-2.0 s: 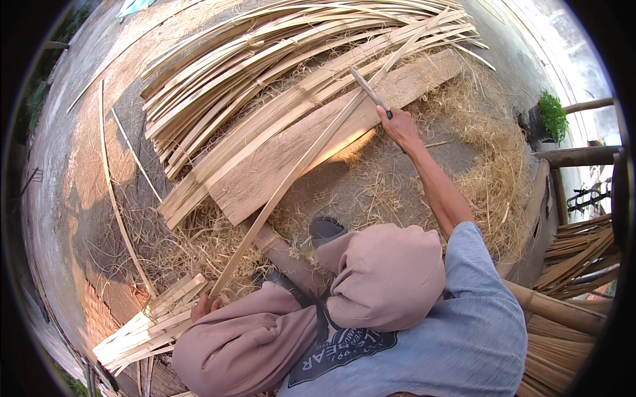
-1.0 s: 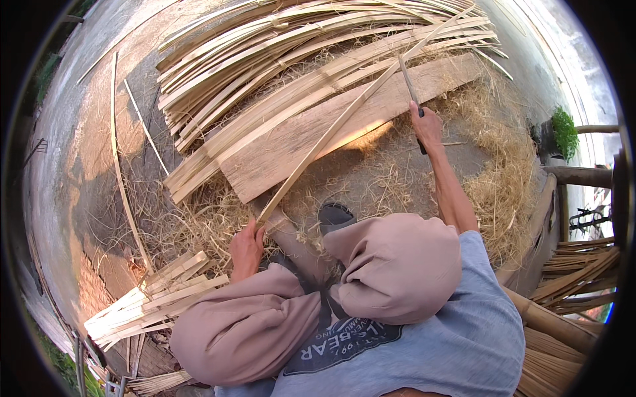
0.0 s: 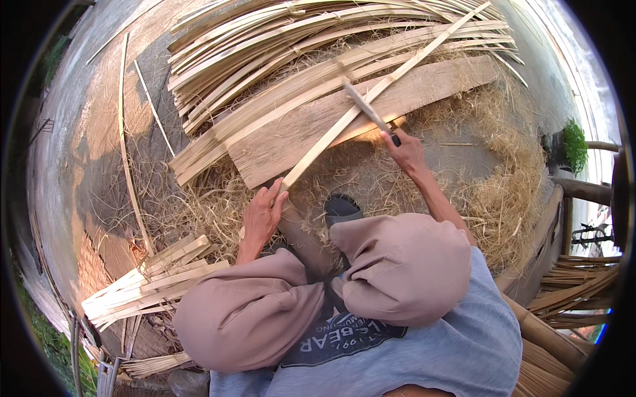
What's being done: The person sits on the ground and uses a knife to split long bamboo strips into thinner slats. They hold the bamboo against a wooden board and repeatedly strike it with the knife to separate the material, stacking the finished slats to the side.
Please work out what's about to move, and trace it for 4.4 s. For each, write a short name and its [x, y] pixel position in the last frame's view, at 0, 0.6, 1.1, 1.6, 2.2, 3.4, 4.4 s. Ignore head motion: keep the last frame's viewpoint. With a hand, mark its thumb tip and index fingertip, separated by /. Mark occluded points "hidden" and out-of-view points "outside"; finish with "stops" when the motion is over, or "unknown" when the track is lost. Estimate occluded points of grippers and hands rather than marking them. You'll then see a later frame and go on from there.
black-handled knife: [372, 113] [300, 203] [337, 128] [304, 166] [271, 225] [316, 156] [290, 191]
long bamboo strip: [354, 112] [346, 105] [372, 81] [364, 86] [365, 87] [358, 90] [353, 92]
left hand: [286, 197]/[280, 180] [297, 110]/[288, 109] [373, 86]/[363, 85] [373, 85]/[368, 88] [376, 84]/[367, 84] [377, 88]/[363, 87] [371, 81]/[368, 82]
right hand: [390, 140]/[401, 148] [325, 215]/[335, 218] [340, 175]/[339, 179] [320, 202]/[322, 189] [310, 222]/[309, 211] [313, 217]/[313, 208] [318, 210]/[317, 210]

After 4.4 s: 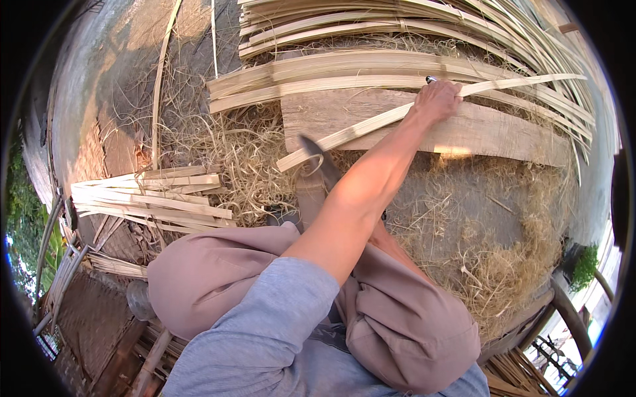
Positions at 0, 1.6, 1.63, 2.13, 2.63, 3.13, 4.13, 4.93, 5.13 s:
black-handled knife: [326, 167] [390, 114] [377, 121] [277, 217] [345, 146] [372, 134] [280, 221] [426, 132] [377, 153]
long bamboo strip: [437, 98] [433, 89] [432, 88] [434, 92] [435, 93] [433, 93] [434, 94] [434, 111] [429, 119]
left hand: [460, 99]/[456, 96] [450, 88]/[443, 95] [450, 87]/[443, 95] [450, 87]/[440, 97] [458, 96]/[441, 93] [454, 95]/[446, 95] [458, 95]/[452, 88] [309, 156]/[302, 173] [320, 159]/[314, 174]
right hand: [346, 200]/[344, 198] [352, 190]/[359, 174] [351, 190]/[357, 175] [323, 213]/[327, 200] [338, 199]/[341, 191] [359, 185]/[362, 179] [323, 212]/[326, 207] [411, 157]/[418, 171] [392, 172]/[401, 185]

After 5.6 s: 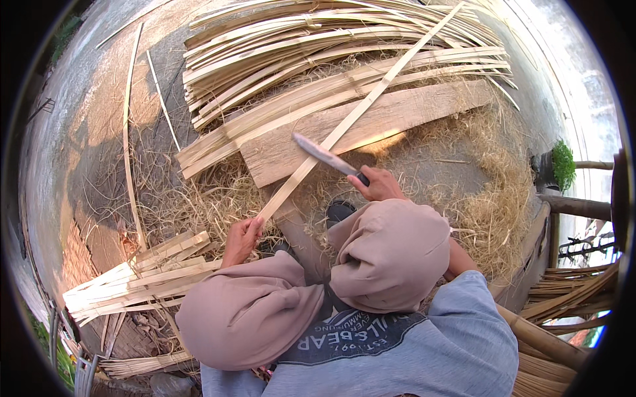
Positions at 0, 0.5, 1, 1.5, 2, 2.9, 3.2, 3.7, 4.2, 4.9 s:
black-handled knife: [332, 160] [319, 169] [327, 160] [322, 157] [326, 161] [368, 127] [431, 122] [389, 124] [391, 122] [348, 137]
long bamboo strip: [352, 118] [349, 119] [333, 133] [328, 133] [331, 142] [324, 152] [316, 162] [333, 151] [332, 153] [321, 154]
left hand: [255, 222]/[256, 241] [270, 218]/[263, 205] [230, 256]/[225, 243] [274, 196]/[269, 200] [239, 238]/[238, 251] [241, 220]/[241, 216] [204, 258]/[203, 259] [246, 237]/[239, 242] [229, 241]/[225, 245] [269, 202]/[262, 225]
right hand: [360, 166]/[375, 173] [342, 186]/[354, 189] [356, 166]/[369, 169] [336, 177]/[350, 185] [351, 169]/[366, 172] [379, 148]/[389, 161] [415, 131]/[419, 149] [384, 150]/[395, 163] [388, 137]/[396, 151] [367, 155]/[377, 169]

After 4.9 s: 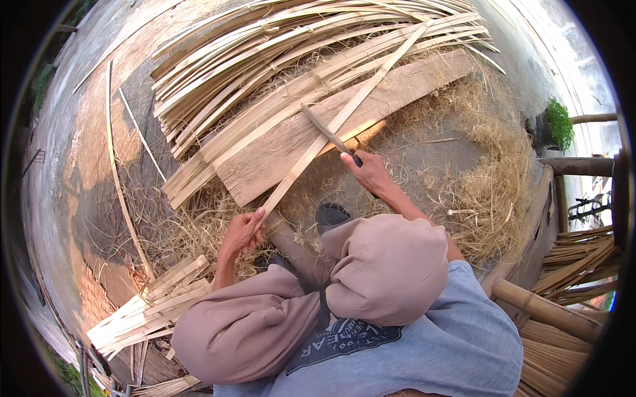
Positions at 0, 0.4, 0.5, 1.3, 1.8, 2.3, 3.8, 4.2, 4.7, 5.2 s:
black-handled knife: [332, 137] [386, 104] [340, 132] [417, 106] [338, 152] [294, 200] [378, 122] [352, 150] [310, 185] [326, 155]
long bamboo strip: [306, 159] [308, 167] [303, 173] [303, 176] [299, 179] [296, 174] [291, 181] [284, 192] [284, 190] [272, 197]
left hand: [261, 214]/[258, 237] [251, 230]/[248, 238] [262, 224]/[257, 219] [262, 227]/[251, 238] [271, 220]/[259, 232] [268, 216]/[263, 201] [245, 246]/[238, 235] [240, 255]/[233, 242] [262, 223]/[252, 230] [242, 246]/[234, 250]
right hand: [353, 154]/[367, 165] [388, 119]/[397, 135] [352, 157]/[365, 169] [401, 120]/[407, 138] [357, 165]/[374, 166] [320, 206]/[337, 204] [378, 149]/[391, 161] [381, 151]/[397, 160] [332, 198]/[351, 196] [358, 157]/[375, 166]

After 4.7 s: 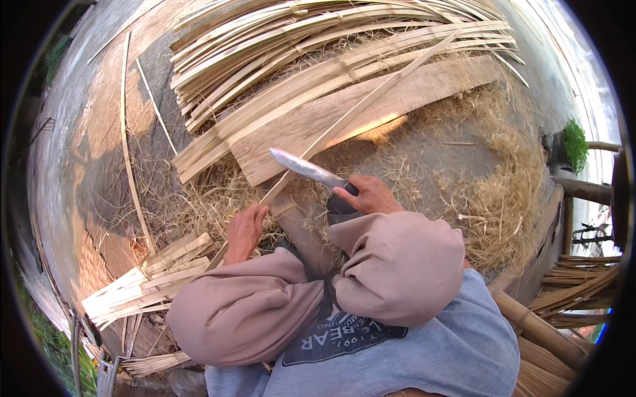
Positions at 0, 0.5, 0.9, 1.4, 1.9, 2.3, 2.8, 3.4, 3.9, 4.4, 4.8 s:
black-handled knife: [315, 173] [333, 143] [398, 108] [333, 151] [390, 103] [376, 110] [401, 97] [342, 147] [294, 193] [314, 167] [372, 114]
long bamboo strip: [288, 177] [276, 184] [263, 204] [282, 184] [267, 198] [270, 196] [268, 202] [281, 188] [292, 174] [280, 189] [279, 192]
left hand: [264, 210]/[254, 217] [243, 233]/[235, 236] [205, 278]/[197, 277] [268, 202]/[264, 223] [227, 238]/[223, 257] [226, 248]/[222, 264] [228, 248]/[225, 249] [267, 206]/[266, 196] [266, 205]/[265, 210] [260, 210]/[260, 221] [255, 215]/[254, 236]
right hand: [338, 187]/[357, 187] [365, 147]/[382, 157] [392, 122]/[402, 142] [356, 164]/[371, 174] [391, 129]/[404, 140] [396, 121]/[408, 136] [406, 111]/[416, 127] [362, 168]/[378, 174] [327, 195]/[346, 194] [343, 172]/[362, 173] [376, 135]/[386, 153]

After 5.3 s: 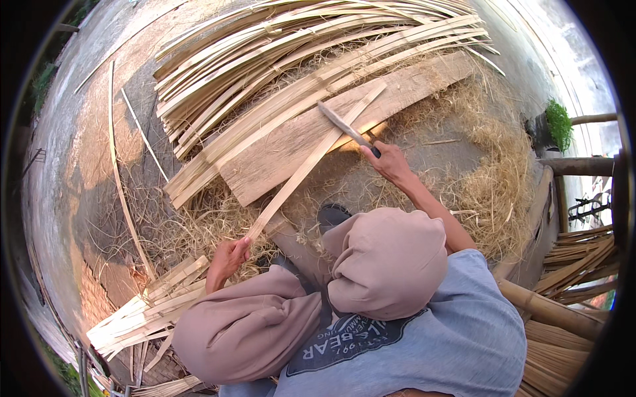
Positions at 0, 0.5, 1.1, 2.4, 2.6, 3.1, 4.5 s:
black-handled knife: [350, 131] [389, 111] [373, 114] [357, 117] [403, 96] [391, 97] [352, 137]
long bamboo strip: [269, 211] [268, 212] [264, 205] [282, 193] [286, 193] [275, 200] [275, 201]
left hand: [249, 238]/[246, 259] [241, 243]/[239, 265] [236, 232]/[228, 251] [275, 210]/[269, 216] [277, 210]/[271, 215] [265, 216]/[261, 228] [258, 227]/[254, 245]
right hand: [368, 146]/[382, 155] [384, 127]/[392, 146] [375, 137]/[387, 150] [368, 135]/[385, 145] [396, 108]/[408, 124] [394, 109]/[405, 127] [371, 146]/[384, 159]

